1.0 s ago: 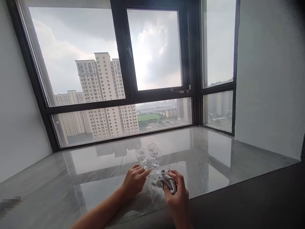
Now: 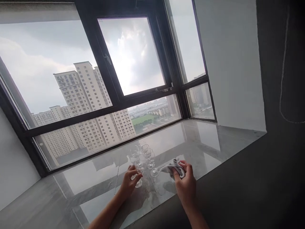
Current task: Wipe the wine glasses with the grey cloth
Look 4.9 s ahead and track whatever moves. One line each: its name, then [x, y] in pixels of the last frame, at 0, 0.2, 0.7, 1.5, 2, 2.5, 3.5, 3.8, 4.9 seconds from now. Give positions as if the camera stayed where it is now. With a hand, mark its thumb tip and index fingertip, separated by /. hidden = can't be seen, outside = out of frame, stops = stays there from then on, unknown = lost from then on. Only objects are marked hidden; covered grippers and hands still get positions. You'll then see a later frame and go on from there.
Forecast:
small clear wine glass: [135, 169] [137, 171] [136, 175] [94, 177] [92, 174] stops
small clear wine glass: [135, 161] [135, 161] [135, 161] [135, 161] [137, 163] [82, 186] stops
small clear wine glass: [152, 165] [152, 165] [152, 165] [152, 165] [152, 165] [152, 165] [153, 165] [115, 188] [66, 202]
left hand: [142, 173]/[141, 179] [140, 172]/[139, 179] [140, 180]/[138, 184] [98, 183]/[92, 190] [144, 172]/[143, 171] [92, 190]/[92, 193] [156, 172]/[156, 170] [118, 194]/[116, 197] [140, 167]/[136, 164]

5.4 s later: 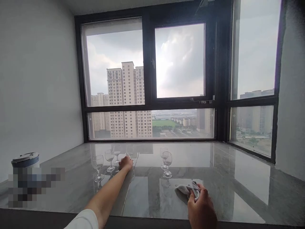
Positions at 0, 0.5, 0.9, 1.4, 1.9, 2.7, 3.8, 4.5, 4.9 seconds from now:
grey cloth: [189, 190] [190, 190] [189, 190] [189, 190] [190, 190] [191, 191] [190, 191] [177, 162] [182, 168]
small clear wine glass: [167, 163] [167, 163] [168, 163] [125, 161] stops
small clear wine glass: [164, 156] [164, 156] [164, 156] [164, 156] [164, 156] [147, 172] [166, 170] [167, 163] [171, 168]
left hand: [133, 160]/[132, 162] [140, 165]/[137, 165] [171, 175]/[168, 171] [129, 167]/[128, 170] [131, 176]/[129, 173] [151, 179]/[149, 182] [166, 176]/[164, 179] [166, 168]/[165, 172] [165, 170]/[168, 173]
right hand: [194, 190]/[197, 185] [194, 190]/[197, 185] [194, 189]/[197, 185] [194, 190]/[197, 185] [194, 190]/[197, 185] [195, 190]/[198, 185] [194, 189]/[198, 185] [179, 161]/[183, 155] [186, 169]/[191, 165]

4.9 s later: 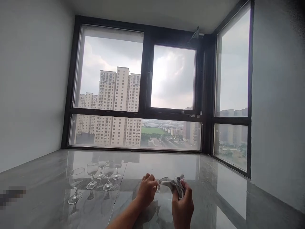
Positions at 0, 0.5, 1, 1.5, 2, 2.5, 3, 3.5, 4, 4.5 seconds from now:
grey cloth: [174, 185] [175, 188] [178, 190] [185, 191] [181, 194] [181, 194] [181, 196] [181, 195] [177, 194] [171, 198]
small clear wine glass: [108, 176] [108, 176] [108, 176] [108, 176] [108, 176] [108, 176] [109, 178] [126, 168] [158, 191] [160, 197]
small clear wine glass: [163, 185] [165, 187] [167, 188] [157, 178] [155, 175] [160, 172] stops
left hand: [156, 187]/[159, 190] [159, 189]/[161, 193] [156, 188]/[162, 189] [155, 183]/[155, 184] [153, 184]/[154, 183] [157, 192]/[160, 188] [122, 171]/[115, 167] [129, 172]/[127, 167] [152, 195]/[157, 185] [156, 198]/[160, 192]
right hand: [178, 187]/[183, 182] [179, 186]/[187, 183] [178, 192]/[184, 181] [186, 190]/[196, 188] [182, 193]/[189, 189] [183, 194]/[189, 190] [182, 194]/[189, 191] [182, 193]/[188, 190] [178, 194]/[183, 186] [175, 200]/[176, 188]

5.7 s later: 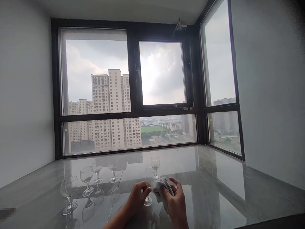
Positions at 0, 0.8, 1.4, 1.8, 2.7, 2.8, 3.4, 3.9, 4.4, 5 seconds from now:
grey cloth: [162, 188] [178, 186] [177, 187] [177, 189] [175, 187] [173, 189] [161, 198] [165, 195] [158, 196] [177, 188]
small clear wine glass: [69, 193] [69, 193] [69, 193] [69, 193] [149, 194] [154, 193] [156, 198] [156, 194] [144, 188] [153, 190]
small clear wine glass: [149, 188] [156, 176] [157, 174] stops
left hand: [152, 187]/[149, 194] [157, 202]/[160, 193] [155, 196]/[158, 187] [89, 203]/[75, 193] [141, 200]/[144, 194] [146, 198]/[149, 191] [152, 199]/[154, 193] [151, 197]/[150, 201] [150, 192]/[146, 199] [151, 206]/[151, 201]
right hand: [163, 184]/[169, 179] [179, 181]/[186, 182] [178, 183]/[185, 184] [177, 184]/[185, 185] [175, 184]/[182, 182] [172, 186]/[178, 182] [162, 196]/[163, 183] [170, 186]/[173, 179] [157, 193]/[162, 184] [179, 182]/[187, 182]

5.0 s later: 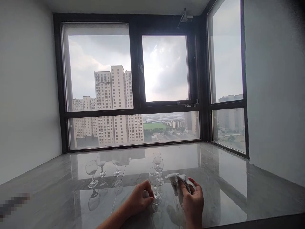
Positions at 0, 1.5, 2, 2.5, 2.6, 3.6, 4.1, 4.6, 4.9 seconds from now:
grey cloth: [178, 183] hidden [138, 204] [133, 199] [133, 199] [187, 183] [187, 185] [191, 183] [194, 182]
small clear wine glass: [92, 172] [122, 192] [126, 213] [109, 197] [107, 198] [136, 170] [144, 162] stops
small clear wine glass: [117, 165] [117, 165] [117, 165] [117, 165] [117, 165] [117, 165] [116, 163] [122, 162] [145, 174]
left hand: [153, 200]/[153, 195] [123, 198]/[124, 183] outside/[132, 202] [118, 205]/[122, 193] [121, 202]/[123, 192] unknown

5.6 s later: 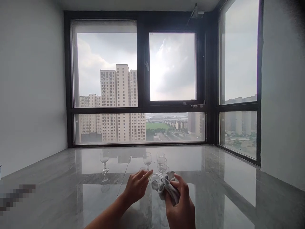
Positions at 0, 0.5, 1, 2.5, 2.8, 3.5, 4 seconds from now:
grey cloth: [166, 184] [170, 185] [191, 184] hidden [193, 193] [192, 191] [178, 188]
small clear wine glass: [104, 162] [104, 162] [104, 162] [104, 161] [109, 164] [164, 198] [163, 190]
small clear wine glass: [154, 180] [139, 170] [143, 172] [147, 169] stops
left hand: [147, 179]/[153, 172] [145, 173]/[144, 174] [149, 174]/[146, 176] [107, 167]/[102, 164] [112, 164]/[112, 164] [161, 196]/[163, 197] [158, 196]/[159, 195]
right hand: [169, 187]/[174, 176] [175, 185]/[183, 178] [193, 185]/[207, 183] unknown

